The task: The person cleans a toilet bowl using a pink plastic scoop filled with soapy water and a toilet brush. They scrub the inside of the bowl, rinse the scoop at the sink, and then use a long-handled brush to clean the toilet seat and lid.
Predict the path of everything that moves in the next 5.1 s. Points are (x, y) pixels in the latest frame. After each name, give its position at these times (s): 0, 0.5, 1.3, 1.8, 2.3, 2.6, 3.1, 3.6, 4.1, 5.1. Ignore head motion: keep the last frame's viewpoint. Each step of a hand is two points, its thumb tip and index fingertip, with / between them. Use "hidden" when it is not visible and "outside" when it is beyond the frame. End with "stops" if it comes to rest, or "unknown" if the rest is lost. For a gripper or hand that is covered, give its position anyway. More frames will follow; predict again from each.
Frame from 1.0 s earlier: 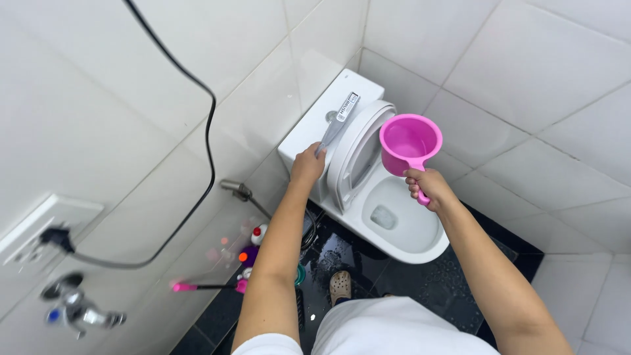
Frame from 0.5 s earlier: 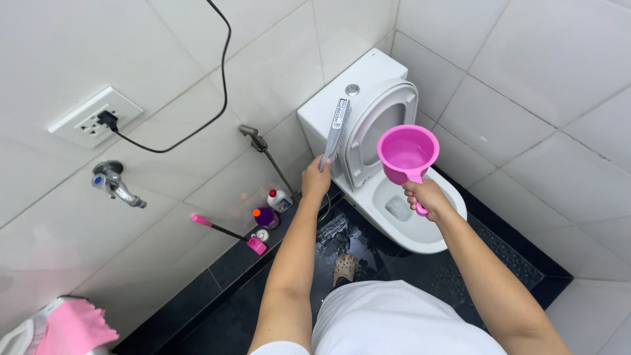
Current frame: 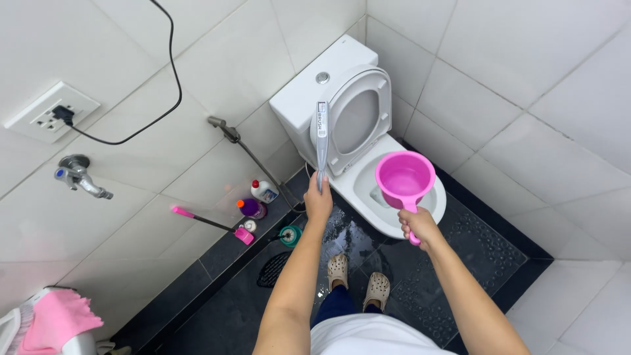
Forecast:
pink plastic scoop: (405, 182) (402, 174) (417, 148) (436, 140) (439, 144) (427, 145) (394, 147) (356, 150) (389, 149) (436, 210)
grey scrub brush with white bristles: (321, 139) (353, 94) (367, 81) (389, 111) (389, 126) (364, 131) (348, 143) (327, 168) (336, 157) (387, 212)
left hand: (326, 177)/(318, 169) (349, 131)/(341, 120) (356, 117)/(354, 106) (387, 142)/(383, 131) (383, 156)/(380, 147) (364, 169)/(359, 164) (344, 169)/(341, 166) (317, 197)/(317, 191) (329, 188)/(330, 183) (376, 229)/(374, 222)
right hand: (399, 212)/(403, 215) (394, 207)/(396, 210) (405, 179)/(407, 181) (432, 171)/(434, 172) (434, 172)/(436, 174) (424, 171)/(427, 174) (390, 171)/(394, 175) (353, 174)/(357, 180) (378, 173)/(382, 179) (428, 231)/(429, 238)

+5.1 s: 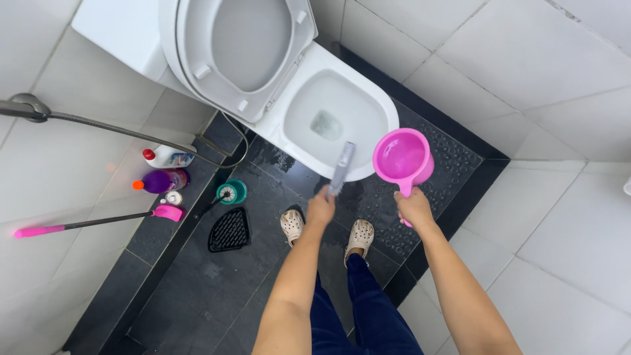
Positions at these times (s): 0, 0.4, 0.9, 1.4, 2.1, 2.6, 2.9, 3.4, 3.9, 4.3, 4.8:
pink plastic scoop: (403, 162) (405, 165) (408, 150) (399, 84) (362, 213) (329, 248) (289, 239) (250, 263) (157, 348) outside outside
grey scrub brush with white bristles: (342, 169) (338, 167) (342, 162) (270, 156) (291, 235) (280, 239) (218, 257) (155, 320) outside outside outside
left hand: (332, 195)/(329, 185) (338, 193)/(332, 186) (334, 194)/(327, 183) (270, 198)/(263, 184) (296, 279)/(291, 265) (296, 294)/(286, 280) (261, 322)/(248, 305) outside outside outside outside
right hand: (396, 192)/(398, 200) (398, 197)/(401, 204) (395, 185)/(403, 188) (380, 142)/(402, 134) (357, 233)/(358, 236) (332, 265)/(326, 280) (295, 282)/(287, 279) (264, 314)/(255, 307) outside outside outside

